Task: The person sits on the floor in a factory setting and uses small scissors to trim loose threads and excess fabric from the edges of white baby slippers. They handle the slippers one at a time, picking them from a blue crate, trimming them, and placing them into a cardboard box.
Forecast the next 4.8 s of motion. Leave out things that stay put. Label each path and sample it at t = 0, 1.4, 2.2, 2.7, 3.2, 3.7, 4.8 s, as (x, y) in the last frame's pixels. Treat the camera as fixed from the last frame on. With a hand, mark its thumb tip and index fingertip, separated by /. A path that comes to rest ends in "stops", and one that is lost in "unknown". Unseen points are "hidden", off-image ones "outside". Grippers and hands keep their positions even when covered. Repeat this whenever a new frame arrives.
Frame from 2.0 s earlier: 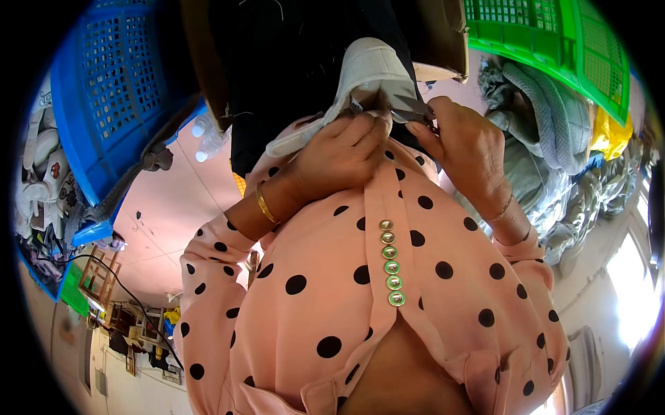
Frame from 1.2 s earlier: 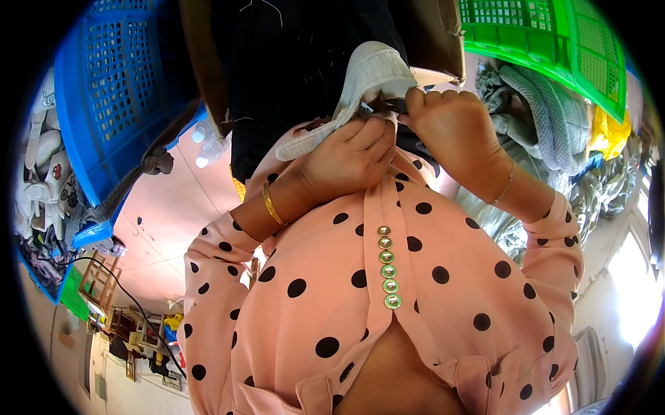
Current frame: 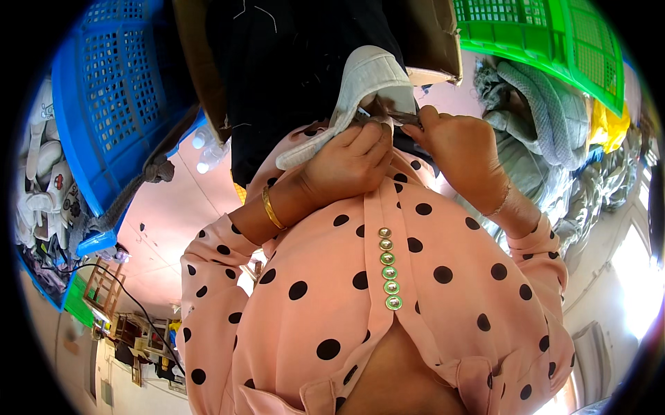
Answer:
small metal thread snips: (405, 117) (401, 118) (392, 109) (397, 98) (386, 71) (394, 77) (389, 80)
white baby slipper with red car patch: (370, 85) (371, 86) (343, 82) (336, 79) (331, 52) (329, 62) (330, 55)
left hand: (373, 150)/(388, 131) (373, 146)/(388, 128) (352, 102)/(351, 89) (302, 117)/(309, 91) (346, 99)/(352, 87) (313, 95)/(322, 74) (321, 93)/(334, 75)
right hand: (411, 128)/(436, 132) (398, 125)/(421, 133) (372, 111)/(376, 107) (377, 97)/(376, 87) (356, 85)/(378, 73) (374, 84)/(367, 65) (371, 89)/(368, 74)

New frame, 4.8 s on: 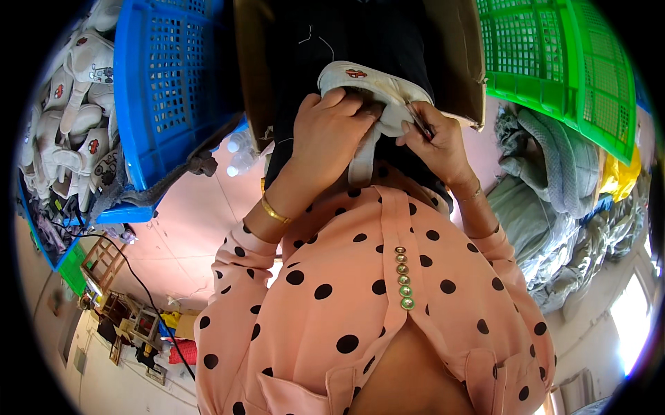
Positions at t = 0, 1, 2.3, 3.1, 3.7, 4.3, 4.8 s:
small metal thread snips: (421, 122) (417, 129) (460, 66) (417, 112) (412, 138) (403, 134) (403, 134)
white baby slipper with train print: hidden hidden hidden (333, 145) (370, 184) (373, 188) (374, 188)
left hand: (362, 126)/(375, 112) (366, 165)/(354, 160) unknown
right hand: (404, 129)/(403, 115) (405, 136)/(404, 116) (432, 63)/(422, 67) (385, 120)/(386, 86) (396, 153)/(426, 136) (396, 148)/(433, 142) (402, 144)/(426, 141)

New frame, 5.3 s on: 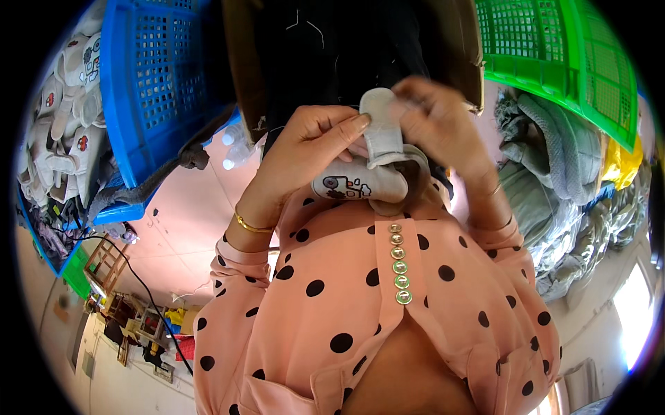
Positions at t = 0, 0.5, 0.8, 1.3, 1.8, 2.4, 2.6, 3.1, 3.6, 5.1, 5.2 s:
small metal thread snips: (414, 104) (412, 93) (401, 89) (389, 83) (414, 71) (420, 90) (422, 92) (421, 90) (424, 82) (384, 93) (384, 92)
white baby slipper with train print: (376, 172) (385, 145) (375, 134) (366, 135) (373, 136) (391, 129) (391, 128) (390, 122) (384, 127) (363, 138) (363, 138)
left hand: (362, 118)/(370, 133) (364, 120)/(360, 114) (334, 98)/(343, 91) (350, 125)/(347, 117) (338, 90)/(340, 88) (369, 118)/(359, 117) (374, 114)/(363, 111) (379, 95)/(368, 94) (378, 100)/(377, 89) (347, 105)/(349, 95) (347, 104)/(349, 95)
right hand: (392, 94)/(397, 90) (386, 96)/(381, 101) (384, 97)/(376, 103) (369, 97)/(364, 103) (388, 79)/(384, 91) (393, 91)/(389, 86) (397, 86)/(394, 86) (399, 79)/(401, 86) (407, 81)/(399, 81) (387, 107)/(417, 99) (386, 106)/(417, 98)

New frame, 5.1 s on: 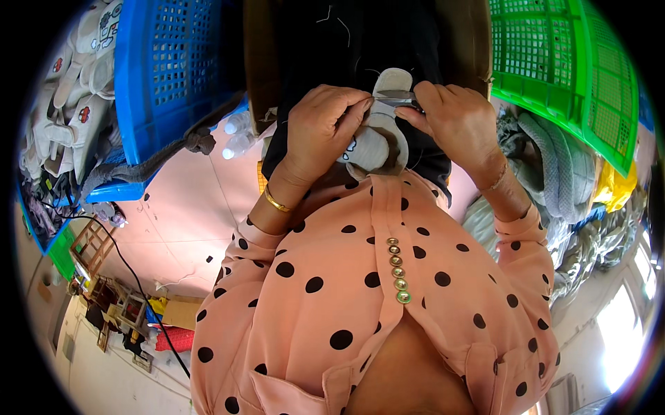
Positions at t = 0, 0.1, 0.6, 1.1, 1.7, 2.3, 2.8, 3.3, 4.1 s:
small metal thread snips: (400, 99) (400, 97) (395, 97) (417, 89) (447, 104) (402, 72) (412, 125) (406, 125) (416, 84)
white baby slipper with train print: (376, 140) (376, 140) (377, 140) (375, 139) (364, 117) (400, 157) (401, 149) stops
left hand: (364, 106)/(367, 96) (364, 105)/(367, 96) (361, 102)/(364, 98) (358, 100)/(352, 99) (361, 130)/(357, 129) (378, 126)/(374, 126) (378, 118)/(374, 116) (378, 119)/(374, 116) (385, 130)/(373, 78)
right hand: (402, 113)/(431, 108) (401, 111)/(431, 107) (396, 108)/(427, 104) (384, 92)/(387, 84) (417, 104)/(409, 81) (394, 91)/(392, 82) (409, 138)/(438, 136) (410, 134)/(436, 132) (398, 97)/(398, 112)

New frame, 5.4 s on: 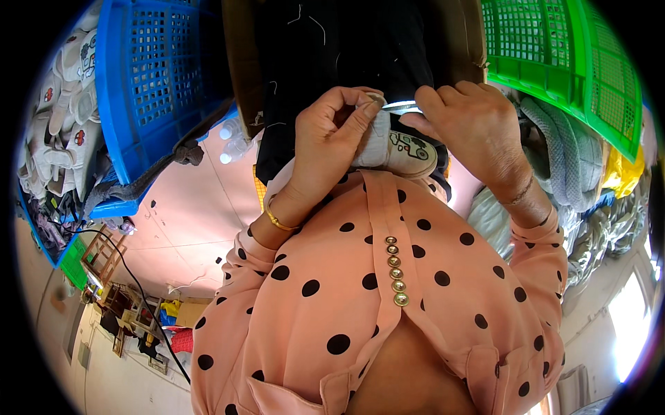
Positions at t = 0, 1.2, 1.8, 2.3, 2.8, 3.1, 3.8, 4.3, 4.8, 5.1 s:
small metal thread snips: (403, 107) (408, 79) (410, 71) (433, 73) (451, 68) (436, 109) (396, 136) (390, 135) (383, 142) (451, 115)
white baby slipper with train print: (391, 148) (378, 141) (375, 152) (376, 141) (328, 93) (332, 96) (329, 104) (329, 104) (337, 126) (344, 157)
left hand: (375, 104)/(374, 105) (298, 70)/(279, 56) (360, 142)/(365, 128) (358, 151)/(360, 132) (353, 129)/(362, 120) (342, 136)/(345, 131) (332, 155)/(343, 141) (334, 150)/(342, 139) (334, 155)/(342, 145) (340, 180)/(343, 167)
right hand: (411, 119)/(443, 114) (394, 92)/(397, 118) (392, 80)/(397, 104) (399, 69)/(385, 75) (448, 75)/(415, 88) (413, 136)/(401, 114) (387, 153)/(422, 136) (385, 151)/(414, 133) (385, 137)/(386, 150) (459, 118)/(436, 127)

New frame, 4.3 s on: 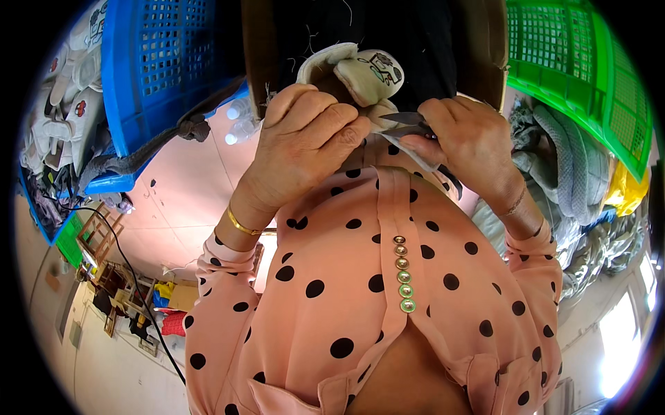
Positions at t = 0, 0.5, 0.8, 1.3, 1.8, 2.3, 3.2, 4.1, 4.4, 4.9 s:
small metal thread snips: (412, 124) (405, 131) (479, 110) (409, 130) (399, 120) (395, 124) (450, 105) (442, 157) (431, 140) (404, 151)
white baby slipper with train print: (351, 85) (360, 109) (362, 143) (364, 151) (367, 149) (367, 151) (370, 130) (361, 136) stops
left hand: (352, 134)/(363, 124) (353, 140)/(364, 129) (356, 167)/(360, 153) (363, 142)/(362, 129) (363, 138)/(362, 129) (363, 138)/(366, 130) (376, 156)/(377, 146) (369, 162)/(380, 148) (373, 169)/(379, 155) (372, 165)/(372, 160)
right hand: (405, 141)/(437, 125) (408, 126)/(405, 140) (489, 114)/(460, 122) (400, 145)/(443, 141) (395, 137)/(435, 133) (394, 138)/(435, 137) (424, 132)/(419, 125) (439, 169)/(432, 162) (424, 155)/(443, 136) (406, 163)/(435, 145)

